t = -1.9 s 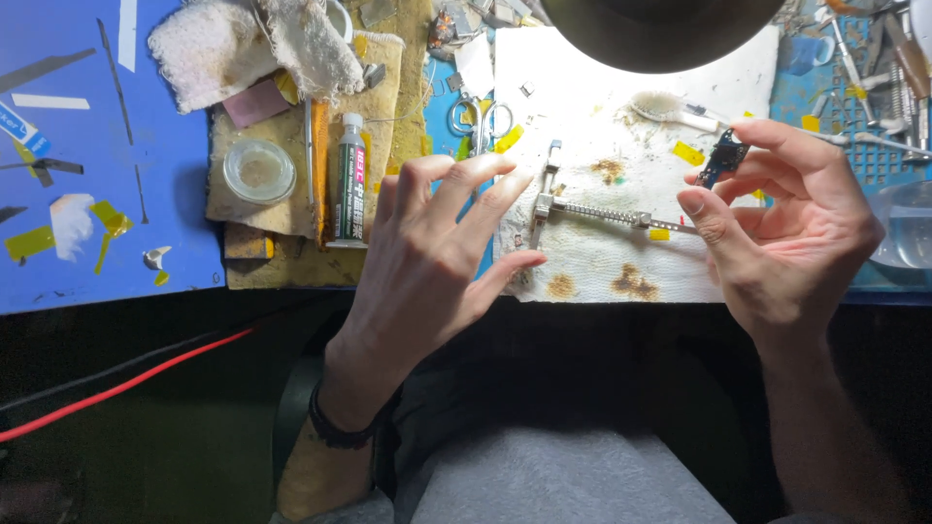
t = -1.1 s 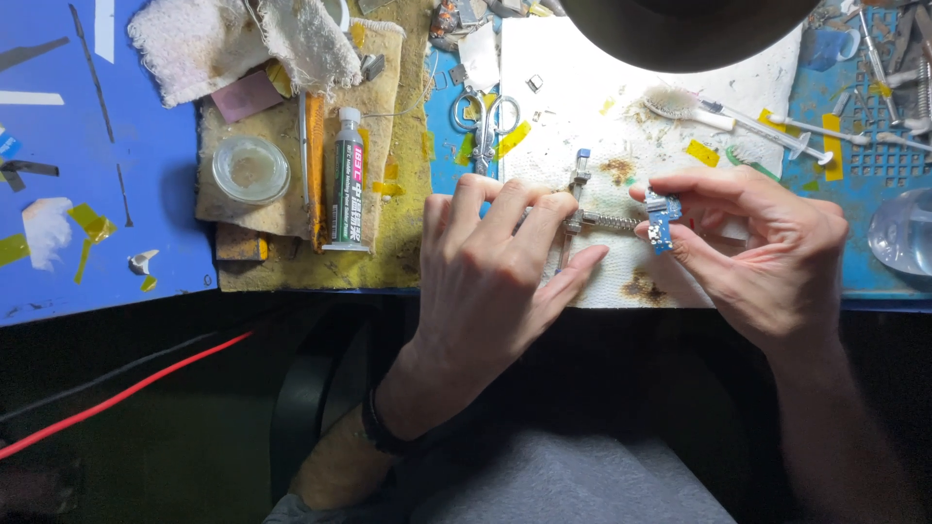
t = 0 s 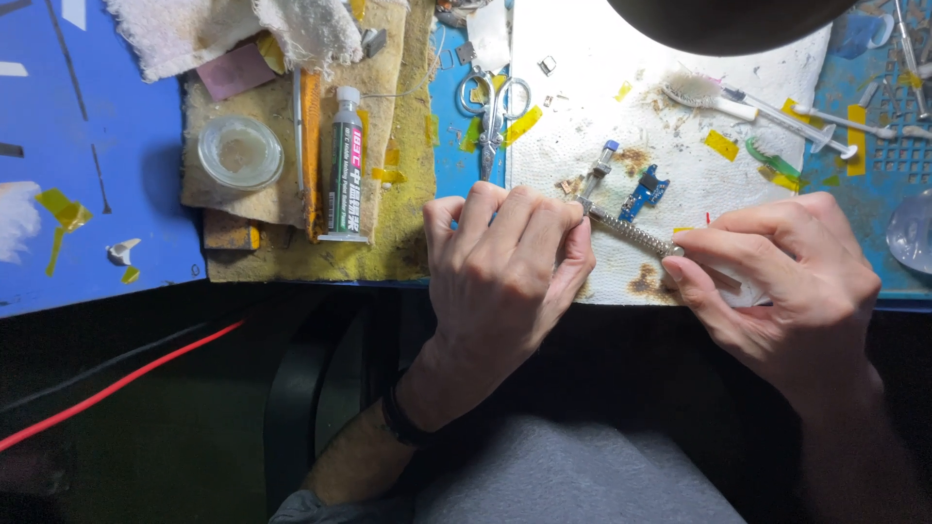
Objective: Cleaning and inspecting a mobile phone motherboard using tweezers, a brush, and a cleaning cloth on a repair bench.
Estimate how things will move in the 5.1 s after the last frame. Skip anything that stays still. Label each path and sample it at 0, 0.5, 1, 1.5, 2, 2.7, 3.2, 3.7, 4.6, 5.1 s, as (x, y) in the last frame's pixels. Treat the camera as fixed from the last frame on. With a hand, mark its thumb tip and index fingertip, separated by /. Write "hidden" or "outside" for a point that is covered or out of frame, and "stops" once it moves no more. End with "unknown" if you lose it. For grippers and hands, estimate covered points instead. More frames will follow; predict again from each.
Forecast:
small blue circuit board: (644, 194) (644, 194) (644, 194) (644, 194) (644, 194) (642, 191) (657, 189) (638, 187) (652, 182) (675, 180)
left hand: (572, 205)/(561, 234) (576, 203)/(560, 242) (577, 210)/(562, 235) (579, 214)/(565, 227) (596, 226)/(622, 224) (593, 234)/(609, 224) (580, 235)/(606, 219) (632, 209)/(621, 159) (580, 237)/(565, 208) (619, 250)/(585, 203)
right hand: (666, 249)/(683, 241) (685, 241)/(673, 243) (721, 241)/(690, 244) (686, 264)/(728, 211) (671, 260)/(708, 226) (657, 203)/(637, 167) (674, 173)/(696, 181) (663, 174)/(675, 192) (670, 198)/(708, 147) (695, 189)/(698, 147)

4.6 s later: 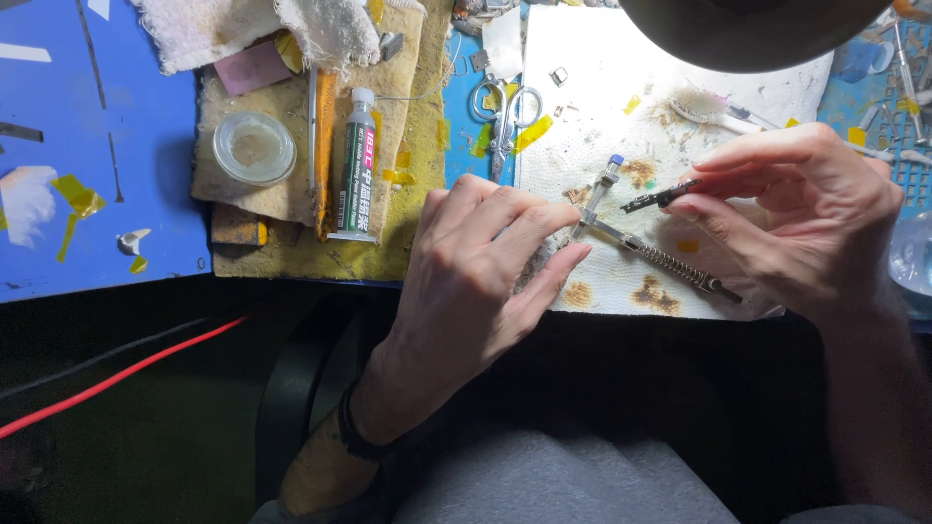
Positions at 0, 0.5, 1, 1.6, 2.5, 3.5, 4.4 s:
small blue circuit board: (660, 196) (682, 195) (646, 220) (638, 223) (642, 220) (628, 227) (600, 238)
left hand: (589, 247)/(575, 219) (627, 262)/(596, 214) (613, 206)/(612, 216) (606, 221)/(599, 219) (616, 231)/(601, 236) (568, 243)/(567, 239) (571, 237)/(567, 239)
right hand: (676, 213)/(715, 165) (701, 205)/(705, 165) (671, 206)/(685, 216) (664, 208)/(674, 218) (656, 210)/(687, 192) (649, 224)/(651, 182) (628, 230)/(619, 196)

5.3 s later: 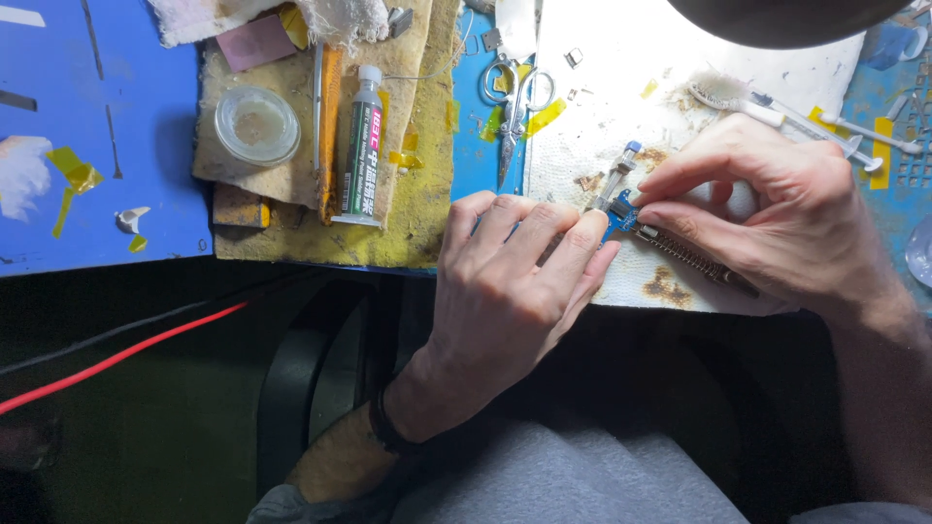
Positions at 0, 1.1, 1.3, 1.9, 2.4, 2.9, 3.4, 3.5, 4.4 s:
left hand: (620, 233)/(599, 220) (615, 233)/(599, 225) (614, 234)/(598, 227) (609, 234)/(593, 231) (608, 233)/(592, 233) (596, 226)/(594, 240) (624, 240)/(615, 230) (646, 255)/(617, 225) (591, 239)/(604, 225)
right hand: (640, 219)/(650, 190) (632, 177)/(632, 169) (632, 177)/(636, 177) (647, 194)/(646, 176) (625, 243)/(638, 203) (642, 230)/(658, 201) (656, 217)/(673, 161) (661, 198)/(677, 176) (647, 211)/(656, 189)

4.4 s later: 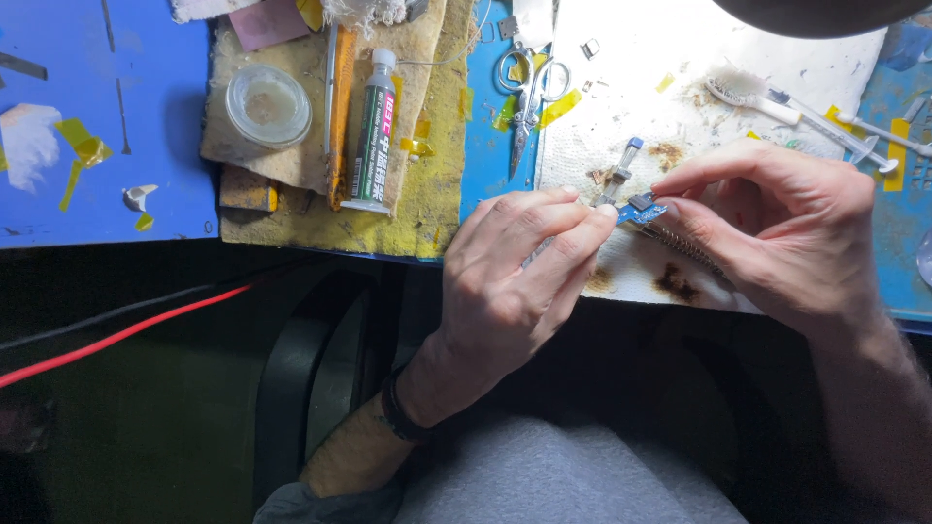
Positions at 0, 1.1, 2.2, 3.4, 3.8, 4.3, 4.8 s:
metal spring-loaded circuit board clamp: (650, 230) (643, 232) (630, 228) (639, 227) stops
left hand: (599, 232)/(613, 218) (601, 257)/(611, 237) (613, 244)/(609, 214) (615, 232)/(595, 219) (613, 231)/(597, 207) (618, 230)/(600, 209) (607, 245)/(628, 230)
right hand: (654, 208)/(663, 185) (651, 215)/(668, 183) (639, 217)/(661, 195) (650, 214)/(660, 182) (647, 212)/(656, 182) (646, 222)/(670, 166) (655, 207)/(662, 184)

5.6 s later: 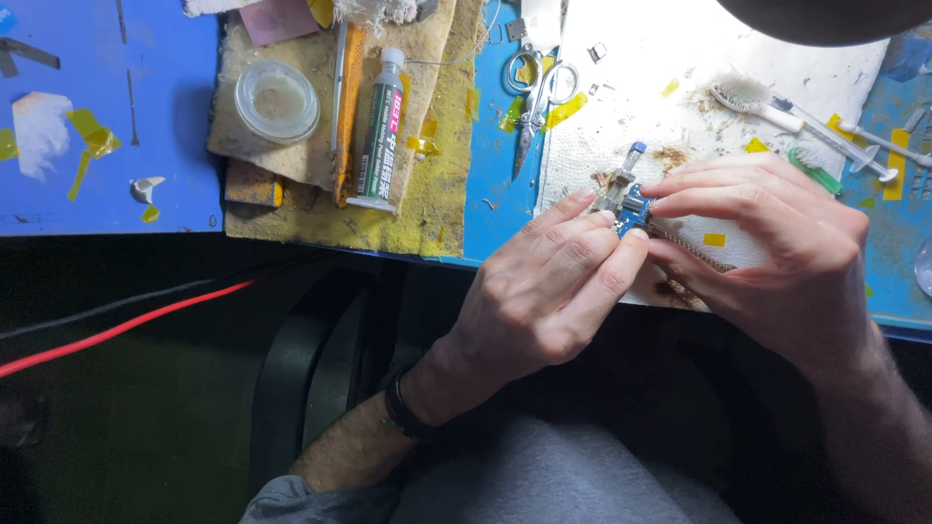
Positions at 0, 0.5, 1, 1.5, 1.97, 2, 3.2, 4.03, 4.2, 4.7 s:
small blue circuit board: (631, 213) (628, 209) (623, 208) (617, 205) (611, 207) (611, 207) (612, 191) (607, 210) stops
metal spring-loaded circuit board clamp: (654, 230) (648, 225) (644, 222) (640, 222) stops
left hand: (627, 258)/(644, 242) (623, 255)/(638, 237) (620, 258)/(632, 239) (607, 250)/(624, 229) (601, 242)/(616, 233) (601, 243)/(615, 238) (600, 241)/(626, 216) (572, 231)/(600, 195) (565, 216)/(600, 195) (587, 232)/(593, 214)
right hand: (635, 235)/(659, 214) (637, 217)/(653, 206) (633, 218)/(651, 207) (622, 225)/(644, 201) (622, 216)/(634, 194) (623, 214)/(635, 192) (627, 200)/(623, 199) stops

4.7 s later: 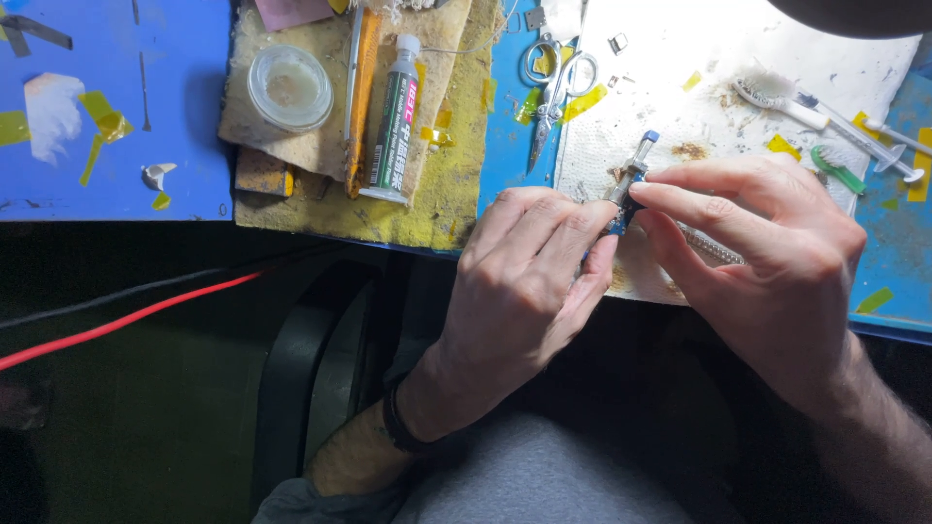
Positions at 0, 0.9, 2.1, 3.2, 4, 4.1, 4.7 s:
left hand: (606, 229)/(614, 211) (649, 236)/(620, 167) (634, 237)/(659, 131) (632, 240)/(665, 197) (636, 249)/(649, 203) (636, 250)/(641, 208) (627, 247)/(652, 197)
right hand: (650, 196)/(640, 195) (634, 216)/(717, 171) (641, 203)/(674, 177) (637, 203)/(681, 184) (661, 222)/(681, 227) (662, 221)/(679, 221) (653, 222)/(666, 215)

